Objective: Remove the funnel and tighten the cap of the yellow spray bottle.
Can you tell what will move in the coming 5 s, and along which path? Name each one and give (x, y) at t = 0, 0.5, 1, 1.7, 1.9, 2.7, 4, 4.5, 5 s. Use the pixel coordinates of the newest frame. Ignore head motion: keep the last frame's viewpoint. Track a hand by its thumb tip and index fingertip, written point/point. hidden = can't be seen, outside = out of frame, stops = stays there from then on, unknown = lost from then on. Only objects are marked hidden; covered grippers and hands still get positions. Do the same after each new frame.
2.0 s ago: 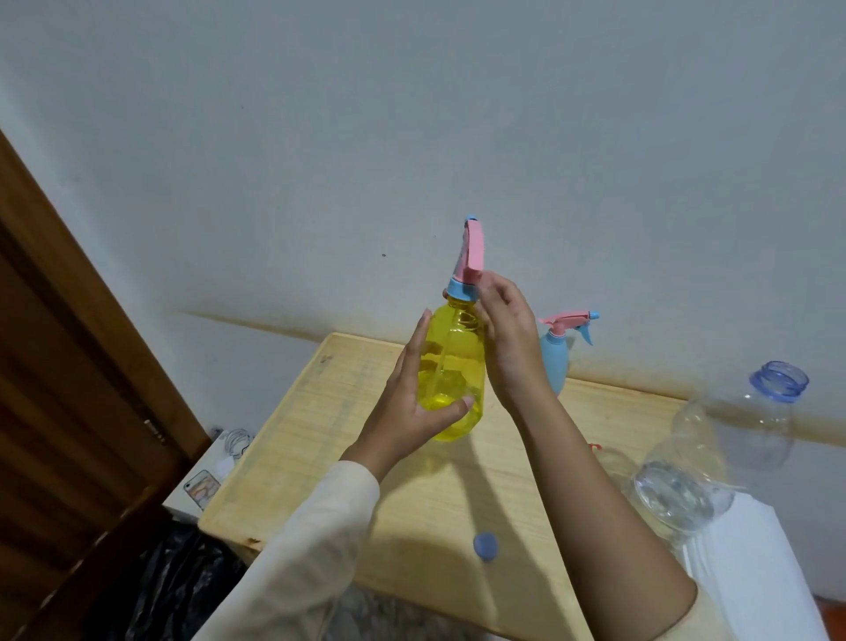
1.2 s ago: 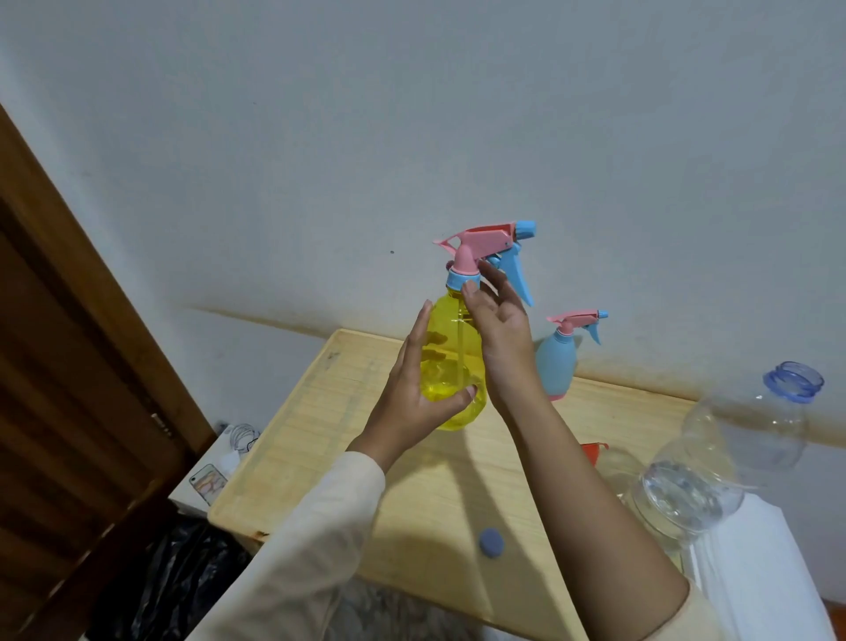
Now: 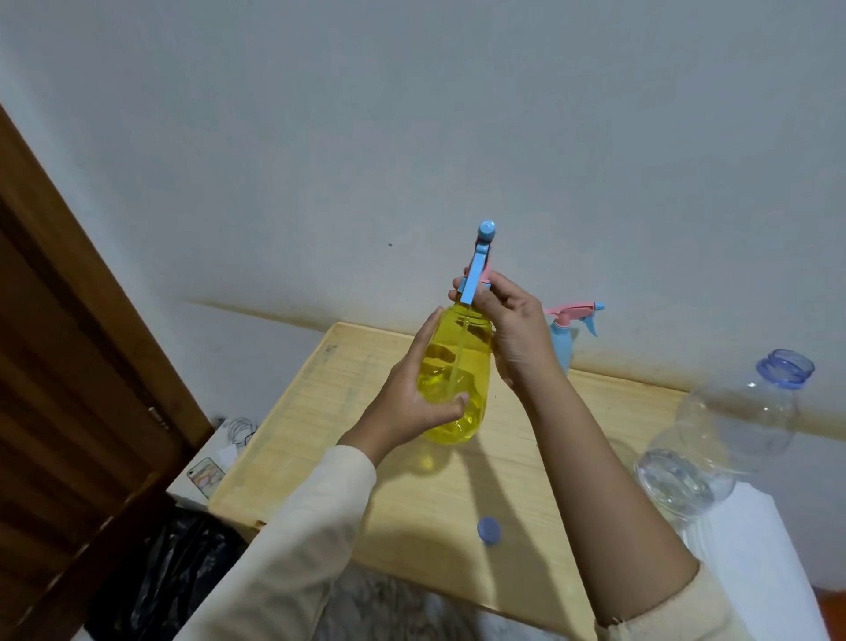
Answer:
yellow spray bottle: (455, 373) (462, 382) (476, 386) (397, 534) (386, 545) (436, 581) (413, 596) (400, 605) (384, 594)
pink and blue trigger spray head: (478, 259) (479, 263) (478, 287) (407, 412) (390, 422) (426, 453) (400, 458) (385, 466) (382, 460)
left hand: (470, 397)/(447, 308) (480, 399)/(454, 320) (504, 418)/(451, 343) (391, 575)/(402, 469) (372, 581)/(385, 482) (359, 527)/(326, 547) (338, 529)/(321, 531) (324, 536)/(304, 542) (312, 544)/(289, 546)
right hand: (468, 285)/(462, 269) (467, 294)/(466, 279) (468, 315)/(477, 321) (384, 416)/(380, 401) (373, 434)/(368, 413) (421, 461)/(418, 455) (399, 469)/(396, 470) (385, 477)/(385, 478) (381, 472)/(381, 469)

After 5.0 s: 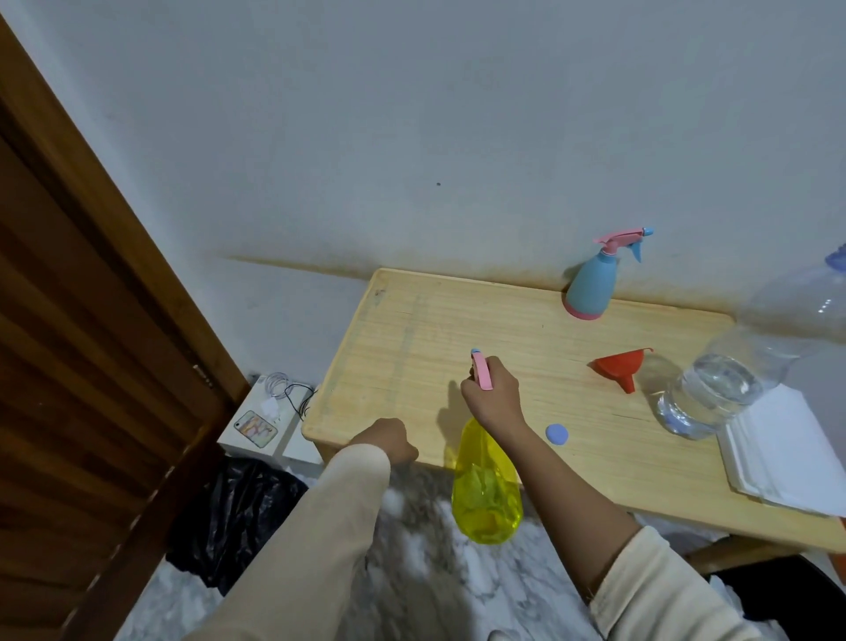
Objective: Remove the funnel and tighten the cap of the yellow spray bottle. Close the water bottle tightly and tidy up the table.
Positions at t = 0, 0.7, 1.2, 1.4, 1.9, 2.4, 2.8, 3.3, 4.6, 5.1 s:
yellow spray bottle: (485, 482) (527, 327) (518, 295) (520, 285) (524, 276) stops
pink and blue trigger spray head: (481, 370) (557, 243) (543, 232) (539, 229) (546, 227) stops
blue bottle cap: (556, 434) (556, 434) (556, 434) (556, 434) (556, 434) (556, 434) (556, 434) hidden outside (842, 259)
clear plastic water bottle: (751, 350) (751, 350) (751, 350) (751, 350) (751, 350) (751, 350) (751, 350) (766, 342) (760, 343) (756, 338)
left hand: (410, 452)/(395, 452) (556, 329)/(530, 298) (530, 295)/(533, 264) (540, 275)/(533, 262) (540, 259)/(537, 242) (531, 274)/(531, 249) (531, 270)/(527, 265) (819, 318)/(814, 250) stops
right hand: (473, 385)/(473, 382) (543, 248)/(555, 236) (530, 244)/(553, 227) (530, 238)/(555, 223) (532, 234)/(565, 224) (533, 233)/(565, 225) (588, 267)/(601, 255) (539, 428)/(547, 418) (844, 255)/outside outside

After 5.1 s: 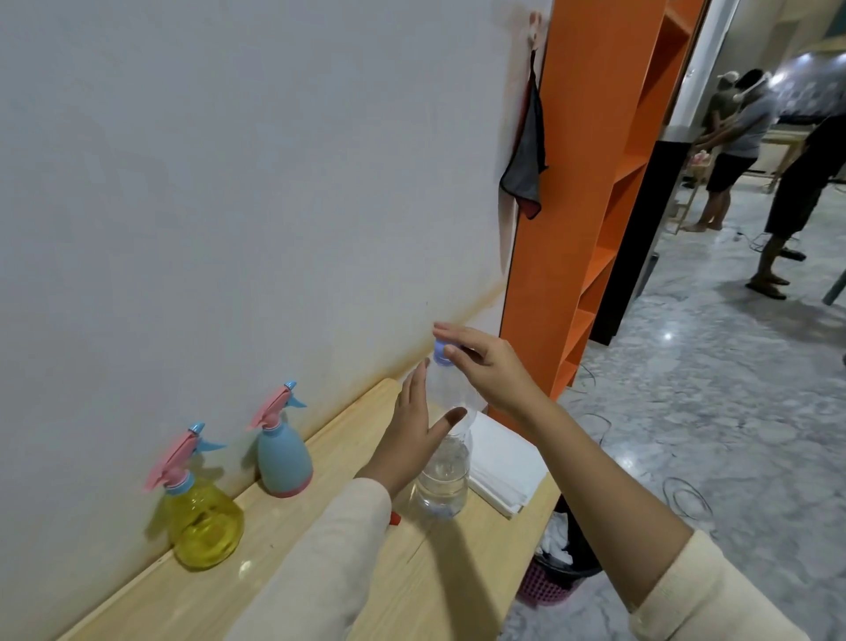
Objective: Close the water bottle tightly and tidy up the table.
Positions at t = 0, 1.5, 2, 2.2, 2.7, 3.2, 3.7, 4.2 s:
blue bottle cap: (444, 352) (438, 358) (446, 349) (446, 349) (437, 348) (396, 287) (358, 282) (357, 281)
clear plastic water bottle: (446, 430) (442, 438) (444, 424) (444, 424) (439, 414) (401, 351) (365, 337) (366, 341)
red funnel: (394, 518) (394, 518) (394, 518) (394, 518) (375, 501) (353, 438) (343, 430) (339, 429)
left hand: (465, 400)/(425, 352) (461, 411)/(413, 368) (396, 529)/(385, 456) (373, 554)/(384, 469) (378, 515)/(376, 467) (376, 440)/(343, 427) (360, 431)/(330, 422) (371, 424)/(345, 414)
right hand: (444, 347)/(433, 329) (420, 364)/(438, 346) (431, 386)/(452, 345) (426, 416)/(460, 358) (423, 455)/(441, 397) (381, 378)/(404, 344) (351, 364)/(370, 331) (387, 367)/(387, 343)

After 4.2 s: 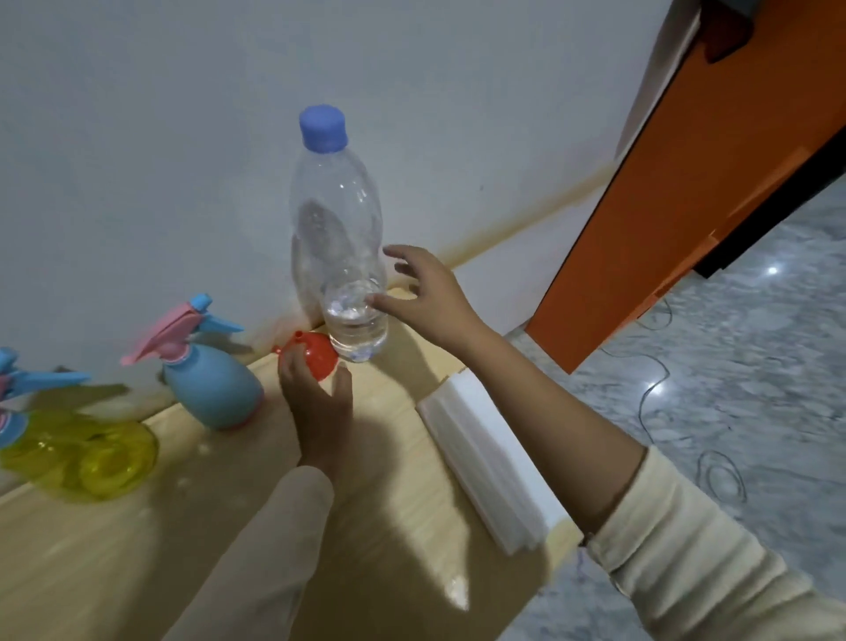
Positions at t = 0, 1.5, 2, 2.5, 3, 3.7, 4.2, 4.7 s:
white paper tissue: hidden (547, 429) (550, 406) (347, 448) (345, 557) (327, 522) (243, 542) (233, 536)
left hand: (344, 366)/(311, 342) (486, 389)/(467, 330) (481, 352)/(470, 341) (280, 475)/(277, 458) (335, 623)/(332, 624) outside outside outside
right hand: (371, 300)/(385, 255) (548, 402)/(554, 410) (580, 364)/(578, 359) (399, 425)/(397, 427) (401, 546)/(392, 538) (304, 537)/(364, 462) (194, 583)/(251, 479) (193, 573)/(254, 482)

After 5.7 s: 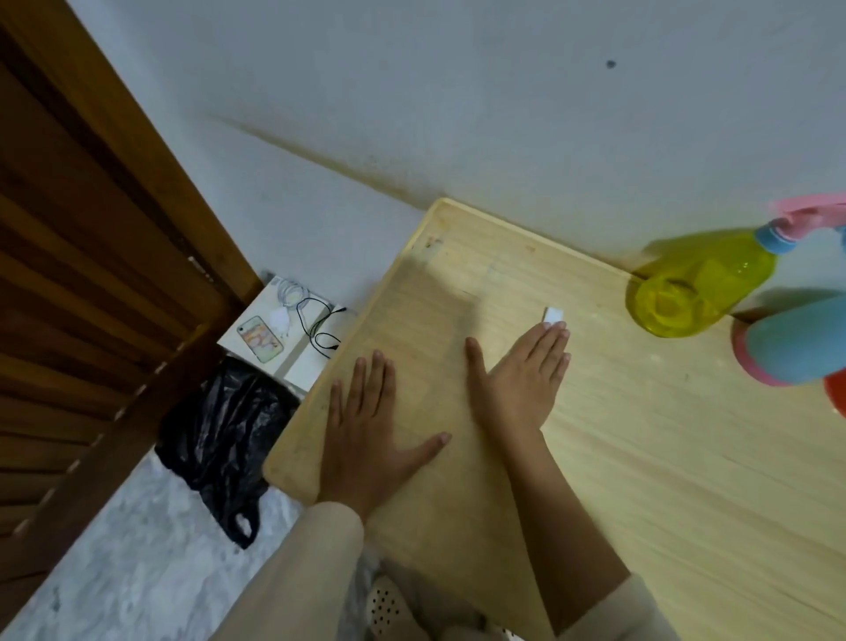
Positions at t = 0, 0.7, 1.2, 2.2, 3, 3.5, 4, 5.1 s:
white paper tissue: (551, 319) (498, 261) (496, 262) (416, 269) (435, 290) (680, 366) (518, 466) (545, 609)
left hand: (450, 432)/(386, 353) (446, 428)/(388, 361) (445, 426)/(388, 367) (443, 429)/(387, 370) (445, 429)/(377, 361) (445, 432)/(381, 362) (399, 493)/(379, 397) (466, 601)/(405, 512)
right hand: (474, 339)/(551, 325) (434, 300)/(495, 265) (446, 295)/(501, 269) (408, 317)/(418, 265) (425, 366)/(447, 293) (615, 403)/(685, 382) (478, 493)/(525, 449) outside/(543, 627)

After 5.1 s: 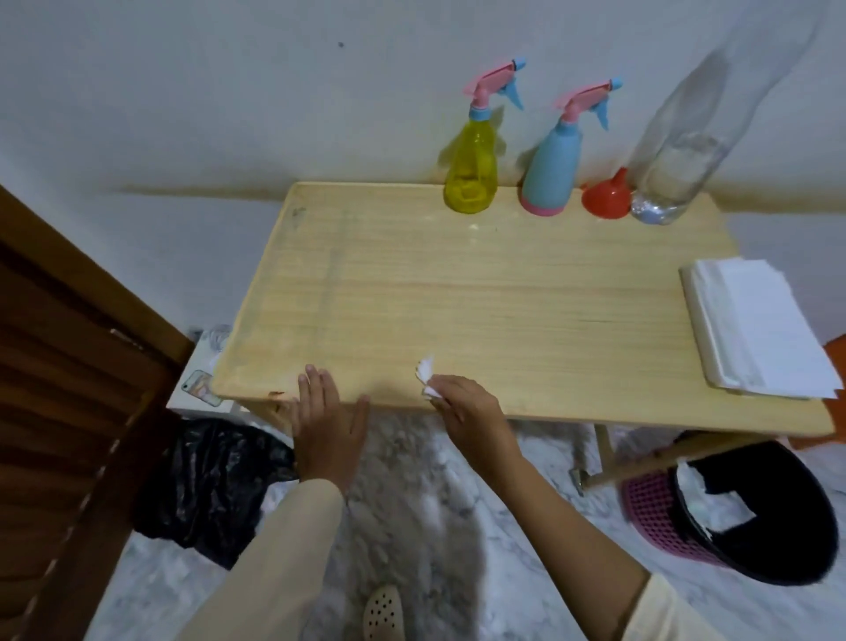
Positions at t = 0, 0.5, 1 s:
white paper tissue: (427, 378) (791, 510) outside
left hand: (371, 391)/(328, 381) (735, 526)/(691, 484) outside/(832, 484)
right hand: (440, 397)/(431, 391) (814, 538)/(795, 522) outside

